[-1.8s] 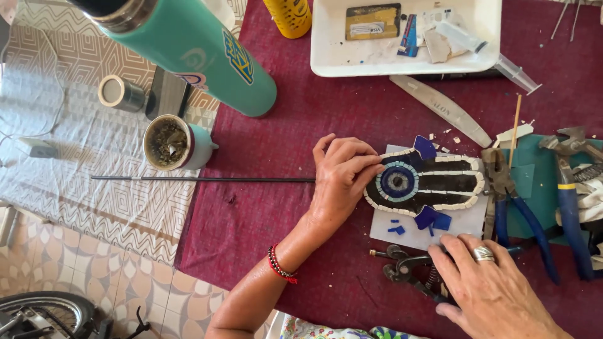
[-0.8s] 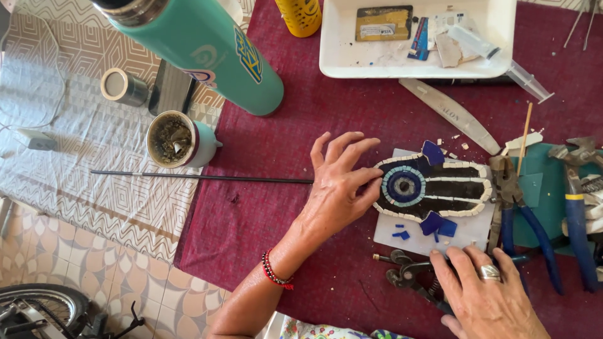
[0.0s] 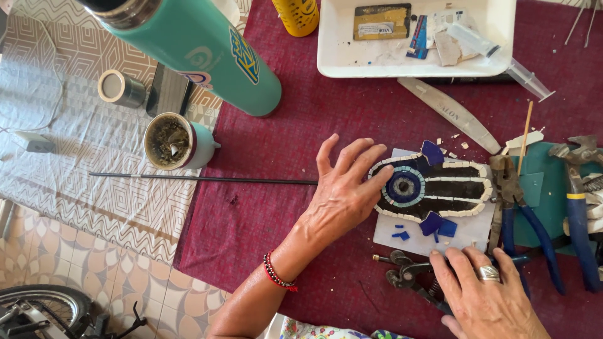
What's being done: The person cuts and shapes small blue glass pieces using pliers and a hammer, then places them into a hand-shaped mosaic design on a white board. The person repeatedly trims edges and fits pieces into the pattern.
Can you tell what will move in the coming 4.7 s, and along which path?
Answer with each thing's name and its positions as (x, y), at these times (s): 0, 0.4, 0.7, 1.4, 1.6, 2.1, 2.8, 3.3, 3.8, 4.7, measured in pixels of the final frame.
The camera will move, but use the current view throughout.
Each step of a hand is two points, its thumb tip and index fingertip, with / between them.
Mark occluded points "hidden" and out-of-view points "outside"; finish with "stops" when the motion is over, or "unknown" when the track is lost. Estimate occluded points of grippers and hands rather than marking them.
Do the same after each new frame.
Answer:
left hand: (373, 176)/(389, 169) (381, 172)/(388, 162) (380, 178)/(379, 176) (377, 178)/(378, 177) (377, 176)/(379, 175) (371, 178)/(379, 176) (403, 188)/(406, 162) (408, 192)/(416, 162) (402, 231)/(410, 231) (378, 176)/(371, 179)

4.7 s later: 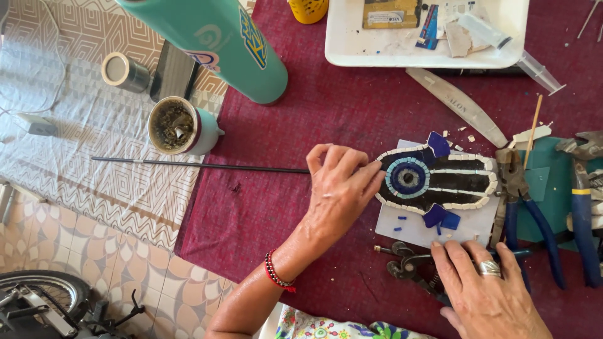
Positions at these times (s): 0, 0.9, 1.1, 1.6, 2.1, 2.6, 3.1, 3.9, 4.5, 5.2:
black wheeled glass nippers: (419, 269) (419, 269) (419, 269) (419, 269) (419, 269) (419, 269) (444, 285) (488, 217) (530, 209) (532, 213)
pen-shaped glass cutter: (416, 251) (416, 251) (416, 251) (416, 251) (416, 251) (416, 251) (416, 251) (416, 251) (416, 251) (435, 276)
square blue glass piece: (450, 220) (450, 220) (450, 220) (450, 220) (450, 220) (459, 219) (468, 217) (423, 189) (424, 198) (392, 260)
left hand: (384, 164)/(377, 167) (387, 158)/(380, 165) (386, 158)/(380, 166) (390, 162)/(385, 167) (432, 233)/(423, 232) (448, 223)/(446, 230) (470, 221)/(470, 209) (418, 200)/(416, 184) (413, 200)/(415, 197) (389, 270)/(389, 269)
right hand: (447, 314)/(437, 244) (448, 313)/(438, 245) (448, 312)/(438, 245) (446, 318)/(440, 243) (464, 325)/(470, 250) (474, 316)/(467, 253) (506, 298)/(487, 260) (472, 272)/(453, 257) (505, 252)/(581, 216) (450, 291)/(428, 272)

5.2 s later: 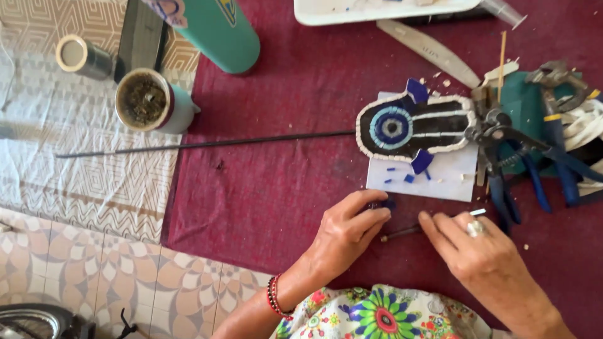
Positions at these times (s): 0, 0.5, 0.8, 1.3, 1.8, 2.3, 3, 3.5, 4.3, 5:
pen-shaped glass cutter: (429, 226) (490, 255) (477, 248) (464, 230) (449, 225) (442, 224) (446, 226) (449, 230) (468, 241) (493, 235)
left hand: (385, 214)/(386, 213) (387, 218)/(394, 217) (385, 232)/(388, 225) (385, 240)/(393, 227) (387, 239)/(389, 231) (386, 240)/(389, 230) (385, 239)/(387, 232) (383, 239)/(386, 233) (387, 226)/(391, 222) (395, 210)/(396, 214)
right hand: (446, 228)/(423, 213) (454, 228)/(486, 244) (470, 236)/(452, 227) (489, 220)/(454, 224) (457, 215)/(436, 221) (437, 210)/(428, 221) (437, 206)/(429, 223) (444, 208)/(433, 226) (486, 227)/(456, 237) (540, 234)/(488, 232)

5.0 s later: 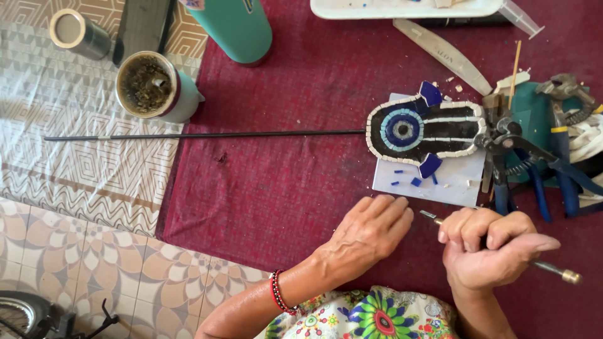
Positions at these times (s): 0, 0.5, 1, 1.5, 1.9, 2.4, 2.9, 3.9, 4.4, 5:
pen-shaped glass cutter: (498, 246) (466, 241) (463, 237) (459, 233) (455, 235) (463, 235) (448, 254) (422, 221) (440, 213) (427, 215)
square blue glass piece: (399, 212) (401, 211) (398, 210) (397, 210) (397, 210) (397, 210) (398, 210) (409, 204) (414, 206) (403, 218)
left hand: (402, 216)/(403, 219) (396, 228)/(399, 221) (392, 224)/(396, 214) (391, 224)/(396, 214) (391, 224)/(396, 214) (392, 220)/(392, 217) (393, 220)/(395, 217) (393, 211)/(388, 200) (414, 212)/(400, 205) (402, 220)/(393, 220)
right hand: (554, 250)/(496, 243) (482, 233)/(454, 240) (482, 221)/(449, 235) (476, 220)/(446, 234) (456, 222)/(440, 236) (475, 220)/(447, 235) (461, 245)/(435, 252) (424, 220)/(424, 207) (450, 217)/(454, 201) (438, 220)/(441, 209)

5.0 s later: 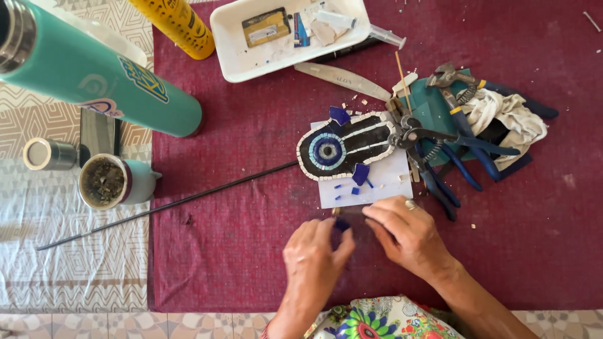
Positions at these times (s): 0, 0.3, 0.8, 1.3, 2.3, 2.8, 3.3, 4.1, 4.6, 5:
black wheeled glass nippers: (429, 141) (429, 141) (438, 123) (469, 124) stops
blue-handled pliers: (422, 153) (422, 153) (422, 153) (413, 141) (397, 144) (410, 148) (399, 153) (396, 167) (390, 175) (389, 177)
square blue glass piece: (341, 225) (327, 220) (351, 186) (342, 174) (334, 176) (324, 169) (330, 175) (314, 166) (316, 173) (316, 176)
left hand: (344, 227)/(336, 229) (331, 229)/(326, 219) (362, 194)/(344, 191) (349, 185)/(343, 158) (332, 188)/(340, 163) (323, 181)/(326, 161) (329, 180)/(329, 184) (316, 173)/(284, 133) (320, 175)/(289, 141) (319, 176)/(300, 149)
right hand: (369, 218)/(366, 208) (387, 191)/(390, 175) (431, 148)/(455, 110) (413, 163)/(426, 140) (401, 215)/(376, 165) (403, 183)/(401, 170) (396, 186)/(390, 179) (406, 200)/(396, 190) (403, 207)/(390, 195) (403, 208)/(392, 193)

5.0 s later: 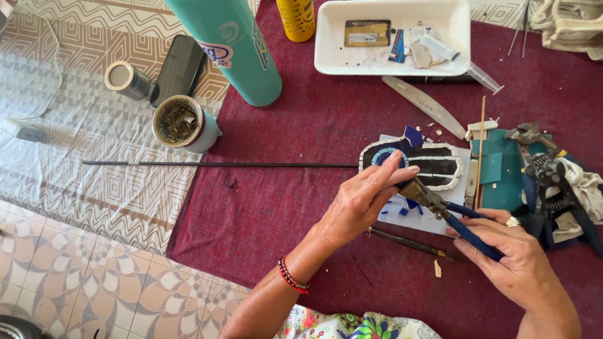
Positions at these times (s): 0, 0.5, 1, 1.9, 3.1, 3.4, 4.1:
blue-handled pliers: (447, 212) (447, 211) (451, 217) (450, 212) (456, 215) (453, 213) (464, 216)
left hand: (396, 187)/(397, 155) (383, 183)/(404, 167) (395, 193)/(412, 175) (388, 191)/(406, 180) (400, 198)/(415, 193) (401, 198)/(415, 191) (404, 201)/(409, 185)
right hand: (456, 246)/(450, 227) (459, 245)/(484, 206) (472, 241)/(470, 214) (481, 238)/(485, 214) (473, 243)/(504, 251) (473, 251)/(488, 260) (480, 254)/(474, 248)

